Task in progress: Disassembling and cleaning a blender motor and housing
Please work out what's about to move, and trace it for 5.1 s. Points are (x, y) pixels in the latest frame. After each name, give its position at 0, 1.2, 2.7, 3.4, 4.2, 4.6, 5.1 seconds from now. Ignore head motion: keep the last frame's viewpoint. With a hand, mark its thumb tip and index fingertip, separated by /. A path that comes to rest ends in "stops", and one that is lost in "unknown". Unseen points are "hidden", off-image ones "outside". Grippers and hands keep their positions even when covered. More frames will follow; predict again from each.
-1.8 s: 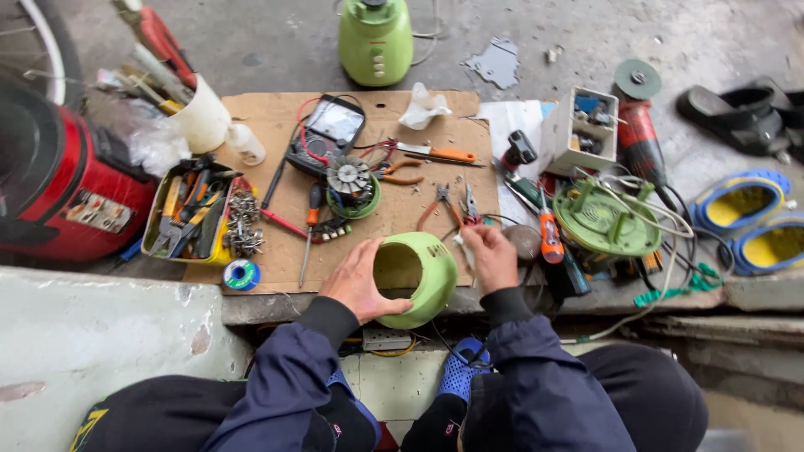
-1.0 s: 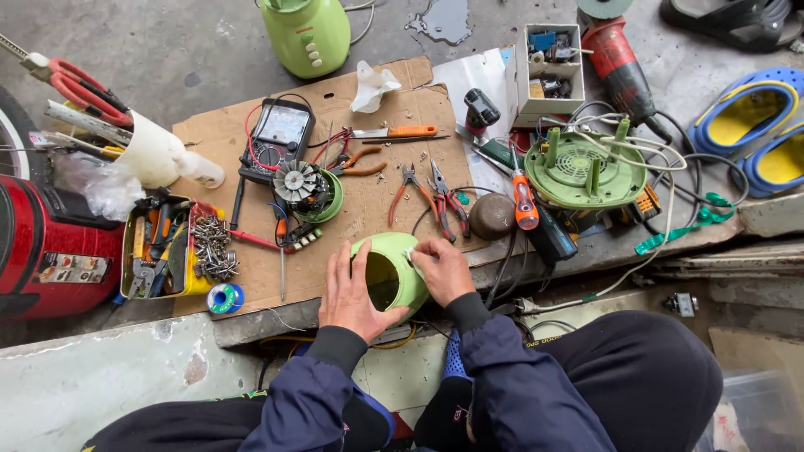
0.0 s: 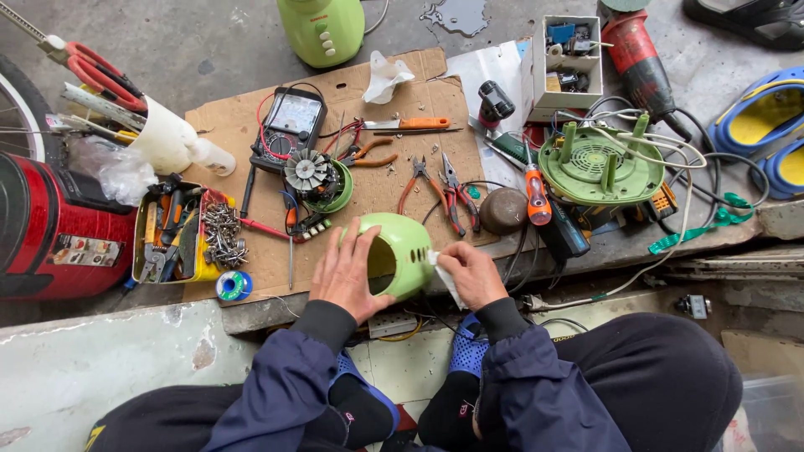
white cleaning tissue: (443, 272) (411, 271) (417, 277) (425, 266) (423, 269) (426, 273) (417, 268)
right hand: (438, 259)/(439, 259) (411, 260)/(415, 257) (414, 252)/(416, 253) (415, 242)/(417, 243) (412, 248)/(415, 245) (419, 252)/(423, 252) (411, 247)/(414, 244)

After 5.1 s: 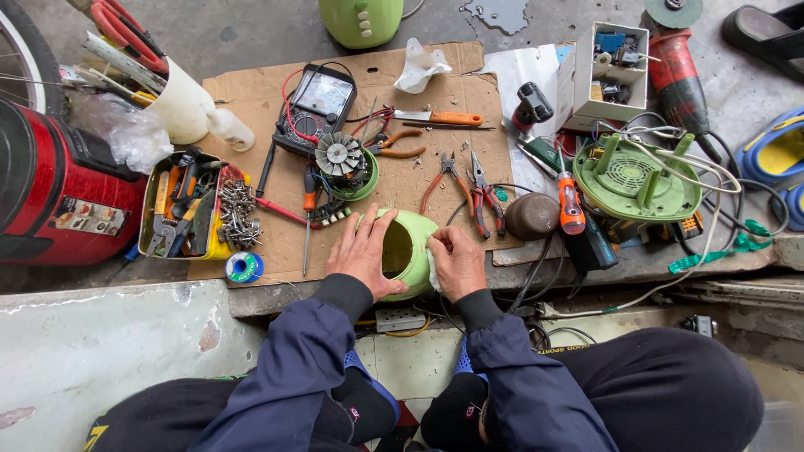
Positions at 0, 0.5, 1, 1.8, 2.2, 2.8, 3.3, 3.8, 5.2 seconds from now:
hollow green blender housing: (403, 254) (406, 255) (406, 255) (404, 255) (405, 256) (407, 252) (422, 327) (416, 328) (420, 270)
white cleaning tissue: (433, 265) (453, 280) (441, 282) (442, 279) (442, 280) (463, 272) (472, 280) hidden hidden
left hand: (402, 289)/(391, 213) (400, 293)/(393, 214) (399, 294)/(393, 215) (400, 293)/(393, 214) (399, 294)/(392, 214) (412, 288)/(359, 219) (433, 386)/(373, 311) (432, 376)/(419, 331) (423, 349)/(408, 289)
right hand: (430, 243)/(432, 241) (455, 256)/(459, 255) (440, 256)/(443, 256) (444, 253)/(447, 250) (442, 256)/(446, 255) (468, 261)/(469, 252) (475, 292)/(472, 278) (452, 303)/(443, 271) (468, 229)/(465, 236)

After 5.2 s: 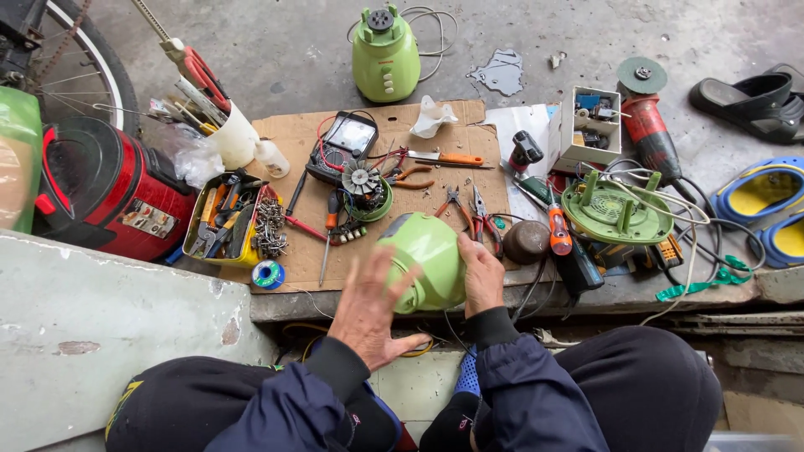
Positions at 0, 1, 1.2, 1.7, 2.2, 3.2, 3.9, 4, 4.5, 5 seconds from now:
hollow green blender housing: (421, 262) (380, 273) (377, 274) (370, 271) (370, 272) (393, 258) (391, 256) (390, 257) (394, 259) (402, 258)
white cleaning tissue: hidden hidden hidden (395, 270) (412, 273) (439, 278) (434, 283) (434, 285) (435, 284) (427, 287)
left hand: (419, 328)/(411, 259) (419, 310)/(347, 255) (413, 311)/(346, 258) (412, 308)/(340, 260) (406, 307)/(338, 262) (426, 268)/(395, 221) (415, 236)/(410, 252) (402, 228)/(402, 248) (395, 284)/(362, 222) (420, 277)/(379, 219)
right hand: (463, 236)/(461, 245) (400, 239)/(410, 218) (386, 280)/(384, 246) (397, 274)/(398, 263) (384, 280)/(392, 277) (443, 255)/(448, 258) (434, 261)/(438, 262) (434, 261)/(438, 262) (441, 260)/(443, 252) (432, 262)/(436, 256)

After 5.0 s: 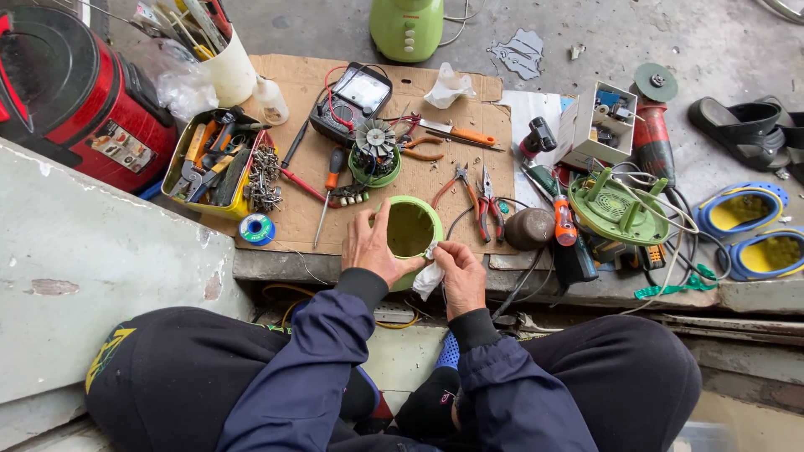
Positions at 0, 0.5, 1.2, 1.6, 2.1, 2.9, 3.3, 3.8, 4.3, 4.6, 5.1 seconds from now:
white cleaning tissue: (427, 274) (428, 275) (434, 274) (428, 271) (429, 276) (444, 255) (429, 269) (429, 212) (428, 228) (427, 239) (430, 228)
left hand: (422, 263)/(387, 197) (421, 267)/(397, 192) (424, 268)/(401, 194) (422, 268)/(400, 194) (423, 267)/(400, 194) (424, 265)/(401, 193) (423, 268)/(400, 195) (420, 270)/(404, 195) (438, 258)/(393, 196) (430, 268)/(404, 205) (434, 270)/(405, 203)
right hand: (435, 250)/(440, 243) (431, 251)/(436, 245) (436, 247)/(441, 245) (436, 248)/(438, 242) (436, 249)/(442, 245) (442, 229)/(445, 224) (440, 242)/(443, 239) (429, 209)/(429, 202) (434, 231)/(433, 221) (432, 241)/(434, 236) (435, 228)/(434, 224)

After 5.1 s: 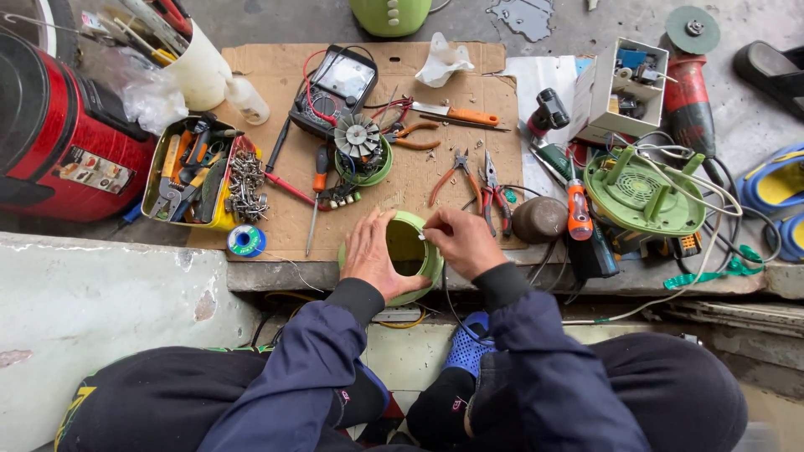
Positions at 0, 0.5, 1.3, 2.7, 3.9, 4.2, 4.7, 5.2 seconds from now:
white cleaning tissue: (422, 236) (425, 244) (424, 244) (431, 256) (432, 249) (432, 244) (428, 218) (433, 231)
left hand: (429, 281)/(393, 209) (426, 278)/(392, 209) (428, 281)/(393, 210) (424, 284)/(388, 209) (425, 279)/(385, 204) (424, 275)/(378, 202) (415, 279)/(395, 206) (429, 260)/(373, 205)
right hand: (427, 235)/(426, 231) (430, 247)/(431, 244) (427, 243)/(429, 237) (437, 257)/(435, 247) (430, 252)/(435, 247) (433, 246)/(436, 243) (429, 226)/(430, 224) (434, 231)/(436, 228)

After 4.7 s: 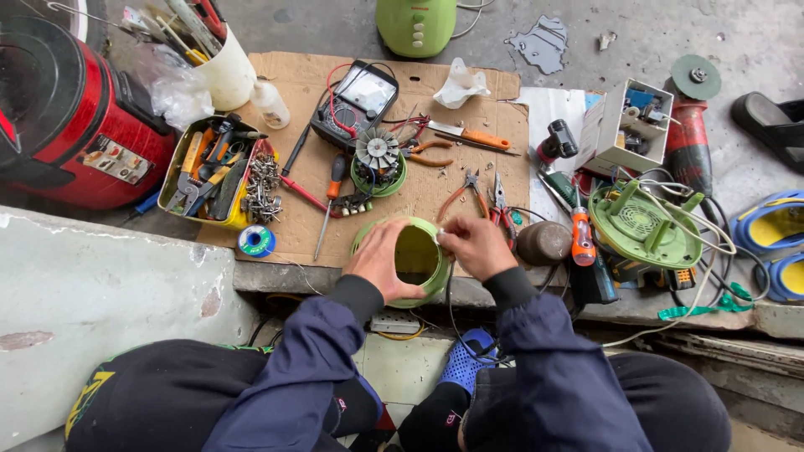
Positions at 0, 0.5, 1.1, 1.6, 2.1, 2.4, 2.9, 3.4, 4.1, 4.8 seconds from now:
white cleaning tissue: (441, 234) (445, 246) (438, 231) (437, 237) (438, 245) (442, 268) (457, 251) (449, 249) (446, 246) hidden
left hand: (424, 292)/(411, 219) (439, 275)/(389, 216) (435, 277)/(391, 218) (424, 299)/(403, 222) (414, 304)/(417, 223) (415, 303)/(416, 222) (439, 304)/(389, 229) (433, 297)/(401, 225) stops
right hand: (441, 242)/(442, 240) (445, 247)/(448, 244) (441, 236)/(441, 236) (436, 247)/(438, 247) (439, 249)/(444, 246) (443, 270)/(448, 272) (455, 258)/(457, 252) (448, 255)/(449, 249) (446, 247)/(448, 248) (423, 221)/(428, 218)

